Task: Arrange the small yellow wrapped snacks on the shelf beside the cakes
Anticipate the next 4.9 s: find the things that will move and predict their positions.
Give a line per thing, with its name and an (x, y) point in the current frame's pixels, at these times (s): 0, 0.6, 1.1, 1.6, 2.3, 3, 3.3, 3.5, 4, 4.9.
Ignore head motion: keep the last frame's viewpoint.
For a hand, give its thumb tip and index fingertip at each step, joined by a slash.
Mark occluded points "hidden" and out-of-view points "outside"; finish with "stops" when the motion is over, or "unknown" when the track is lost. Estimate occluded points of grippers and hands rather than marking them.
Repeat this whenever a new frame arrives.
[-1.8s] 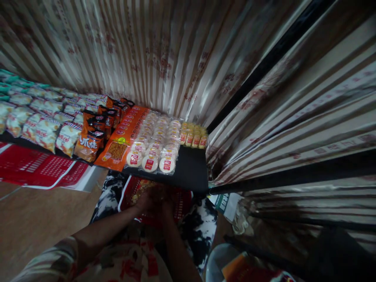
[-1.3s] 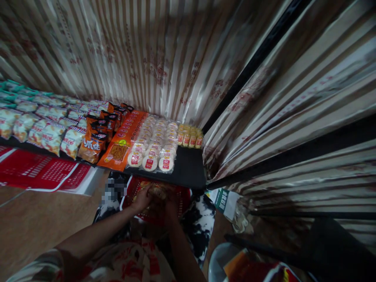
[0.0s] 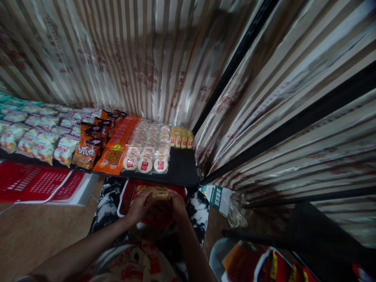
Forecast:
small yellow wrapped snack: (161, 195) (162, 195) (164, 196) (168, 194) (174, 185) (180, 176) (181, 173) (181, 171) (181, 159) (177, 144)
left hand: (153, 200)/(156, 191) (155, 197)/(155, 201) (161, 187)/(155, 197) (163, 187)/(156, 199) (173, 191)/(174, 192) (176, 182)/(178, 183) (172, 184)/(174, 177) (175, 183)/(178, 176) (179, 169)/(180, 164) (180, 155)/(176, 151)

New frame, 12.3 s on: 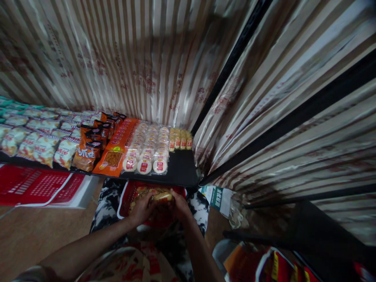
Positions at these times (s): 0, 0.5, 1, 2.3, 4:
small yellow wrapped snack: (163, 197) (163, 195) (164, 192) (179, 174) (181, 144)
left hand: (156, 201)/(157, 195) (157, 193)/(158, 190) (160, 186)/(161, 181) (178, 172)/(177, 163) (180, 151)/(179, 148)

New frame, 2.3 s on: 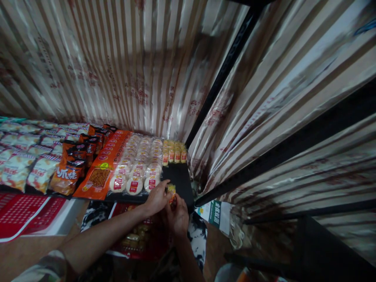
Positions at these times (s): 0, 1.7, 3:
small yellow wrapped snack: (172, 194) (173, 161) (172, 161)
left hand: (170, 192)/(169, 180) (173, 167)/(172, 162) (172, 170)/(170, 162)
right hand: (168, 200)/(174, 194) (172, 162)/(177, 160) (172, 162)/(174, 161)

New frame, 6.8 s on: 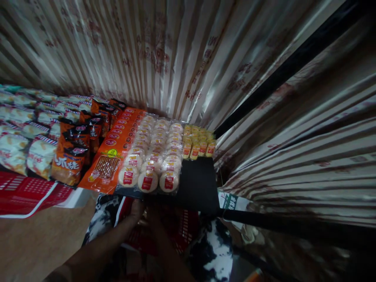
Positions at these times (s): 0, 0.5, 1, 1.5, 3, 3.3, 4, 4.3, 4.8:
small yellow wrapped snack: hidden hidden (153, 213) (154, 218) (161, 227) (166, 226) (182, 229) (187, 211) (198, 197)

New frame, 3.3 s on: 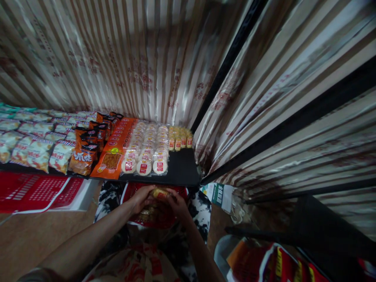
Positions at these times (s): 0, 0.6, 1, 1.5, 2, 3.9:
small yellow wrapped snack: (160, 193) (171, 191) (173, 180) (180, 171) (185, 167) (185, 143)
left hand: (156, 186)/(158, 189) (170, 194)/(170, 195) (173, 184)/(171, 185) (179, 176)/(179, 174) (182, 171)/(185, 171) (184, 157)/(181, 149)
right hand: (168, 195)/(165, 190) (173, 184)/(174, 179) (176, 182)/(180, 174) (184, 177)/(183, 173) (183, 171)/(185, 168) (184, 147)/(188, 145)

